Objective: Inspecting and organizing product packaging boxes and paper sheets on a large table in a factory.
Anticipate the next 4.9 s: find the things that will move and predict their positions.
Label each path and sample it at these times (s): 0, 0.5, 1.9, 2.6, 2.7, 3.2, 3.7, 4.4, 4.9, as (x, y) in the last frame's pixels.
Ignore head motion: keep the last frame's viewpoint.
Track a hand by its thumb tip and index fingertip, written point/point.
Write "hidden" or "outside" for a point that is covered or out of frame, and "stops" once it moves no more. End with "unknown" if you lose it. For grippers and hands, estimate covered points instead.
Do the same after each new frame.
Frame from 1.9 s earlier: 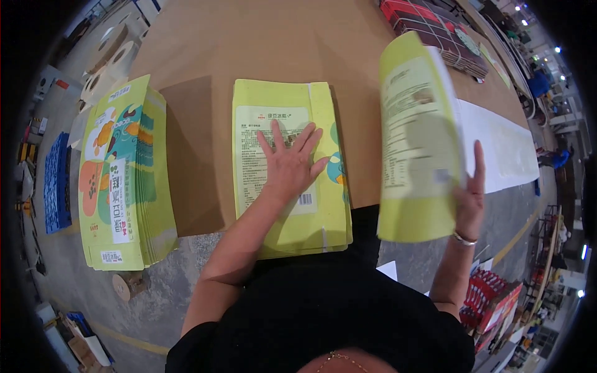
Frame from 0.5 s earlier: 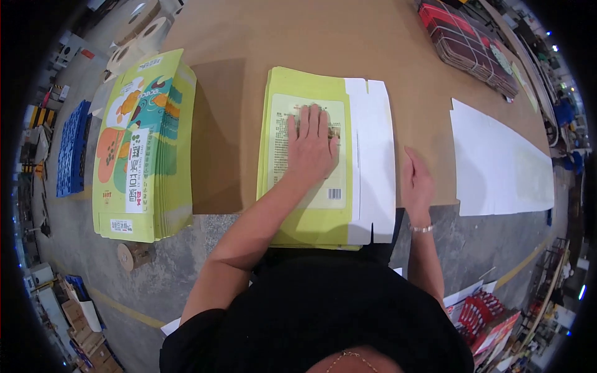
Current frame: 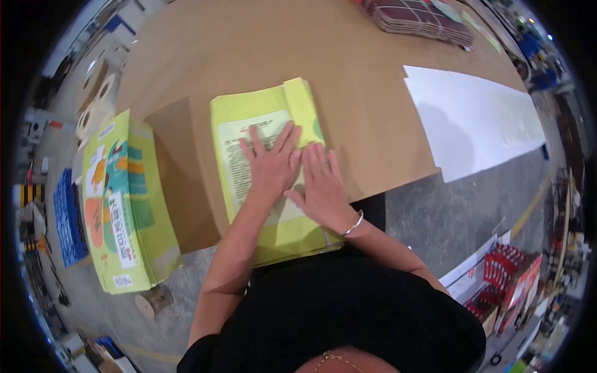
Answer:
green printed carton blank: (460, 119) (443, 126) (280, 168) (275, 172) (272, 171) (278, 167) (278, 167) (278, 167) hidden
green printed carton blank: hidden hidden (461, 119) (461, 119) (461, 119) (462, 121) (420, 118) (301, 159) (280, 172)
left hand: (297, 154)/(295, 129) (302, 156)/(292, 129) (246, 147)/(232, 129) (282, 140)/(267, 119) (293, 143)/(285, 119) (297, 150)/(290, 124) (300, 149)/(291, 123) (245, 126)/(233, 116) (279, 140)/(264, 122)
right hand: (291, 190)/(304, 156) (398, 172)/(411, 138) (306, 214)/(304, 182) (310, 173)/(315, 149) (300, 178)/(309, 158) (414, 151)/(436, 134) (433, 181)/(450, 133) (354, 207)/(354, 170) (308, 226)/(305, 188)

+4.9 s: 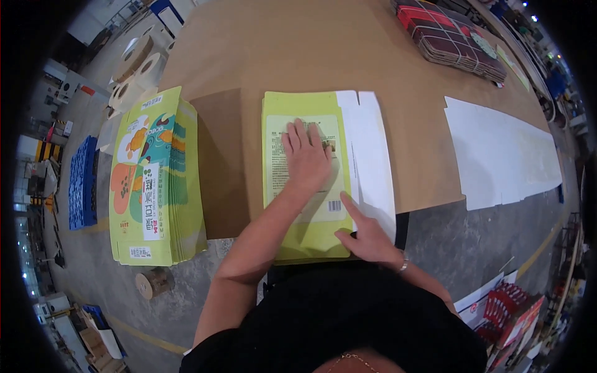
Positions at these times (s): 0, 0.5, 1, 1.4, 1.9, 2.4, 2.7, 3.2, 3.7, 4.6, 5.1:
green printed carton blank: (324, 175) (318, 165) (322, 174) (322, 174) (322, 174) (322, 174) hidden hidden hidden hidden hidden
green printed carton blank: (490, 152) (490, 152) (490, 152) (464, 155) (459, 171) (354, 155) (351, 156) (319, 162) (327, 169) (425, 180) (425, 180)
left hand: (323, 147)/(311, 127) (326, 147)/(321, 123) (328, 152)/(324, 128) (316, 148)/(311, 124) (326, 149)/(322, 126) (302, 140)/(289, 117) (278, 124)/(268, 108) (281, 143)/(273, 121) (313, 144)/(308, 124) (330, 152)/(328, 128) (332, 155)/(328, 128)
right hand: (340, 231)/(343, 195) (330, 201)/(346, 160) (449, 160)/(468, 153) (388, 189)/(418, 159) (431, 194)/(440, 147) (360, 208)/(358, 174) (358, 216)/(361, 179) (326, 223)/(326, 187) (355, 161)/(361, 137) unknown

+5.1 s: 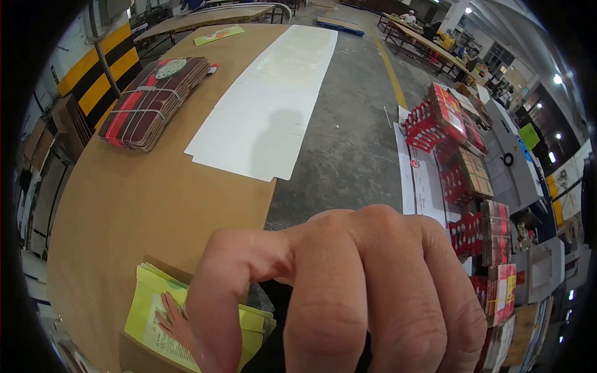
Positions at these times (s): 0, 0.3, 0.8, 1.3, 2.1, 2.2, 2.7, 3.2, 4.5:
green printed carton blank: (252, 129) (252, 129) (245, 154) (250, 141) (193, 299) (189, 301) (193, 301) (191, 305) (197, 319)
green printed carton blank: hidden hidden hidden hidden (252, 126) (252, 126) (252, 126) (252, 126) (264, 118)
left hand: (186, 306)/(166, 294) (181, 314)/(163, 304) (187, 306)/(168, 295) (182, 305)/(165, 294) (161, 318)/(159, 309) (155, 321)/(152, 313) (159, 325)/(146, 325) (167, 334)/(156, 325) (201, 282)/(173, 273)
right hand: outside (205, 252)/(184, 247) (261, 232)/(236, 195) (242, 198)/(211, 189) (208, 292)/(188, 277) (210, 293)/(189, 277) (205, 309)/(184, 293) (210, 318)/(191, 309) (266, 150)/(269, 130)

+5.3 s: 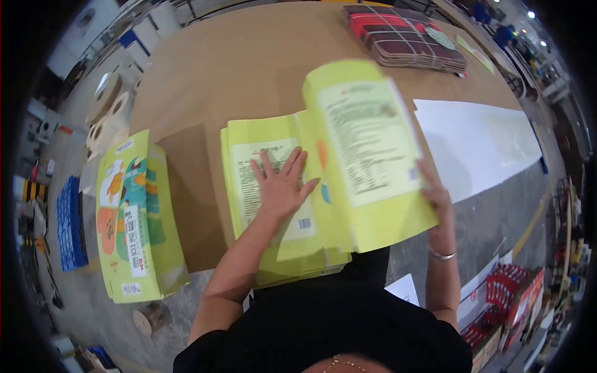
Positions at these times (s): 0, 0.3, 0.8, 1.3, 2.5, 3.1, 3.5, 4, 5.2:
green printed carton blank: (371, 154) (316, 171) (276, 188) (285, 187) (284, 189) (284, 189) (284, 189) hidden hidden
green printed carton blank: (466, 147) (466, 147) (466, 147) (466, 147) (434, 162) (435, 159) (320, 175) (314, 178) (286, 189)
left hand: (312, 182)/(300, 153) (269, 161)/(257, 146) (246, 172)/(240, 151) (278, 167)/(270, 147) (293, 173)/(289, 149) (297, 173)/(290, 148) (291, 175)/(284, 155) (273, 154)/(260, 136) (314, 175)/(311, 153)
right hand: (423, 197)/(422, 163) (359, 220)/(357, 189) (292, 236)/(289, 204) (321, 171)/(317, 150) (370, 199)/(390, 174) (440, 170)/(433, 141) (339, 212)/(339, 183) (331, 217)/(334, 184) (306, 204)/(322, 170)

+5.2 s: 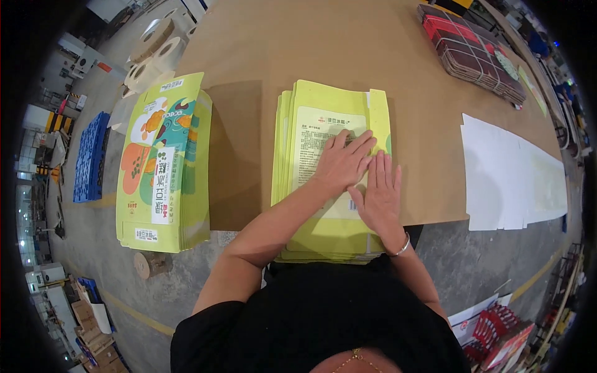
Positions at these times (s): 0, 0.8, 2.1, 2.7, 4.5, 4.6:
green printed carton blank: (502, 175) (467, 171) (353, 173) (349, 162) (297, 137) (297, 137)
green printed carton blank: hidden hidden (517, 183) (517, 183) (385, 164) (377, 165)
left hand: (368, 162)/(371, 139) (375, 167)/(371, 139) (321, 138)/(313, 114) (350, 149)/(346, 127) (358, 166)/(358, 140) (356, 167)/(356, 141)
right hand: (353, 188)/(378, 159) (426, 220)/(433, 190) (350, 217)/(357, 188) (390, 167)/(391, 143) (431, 217)/(430, 185) (420, 217)/(418, 187)

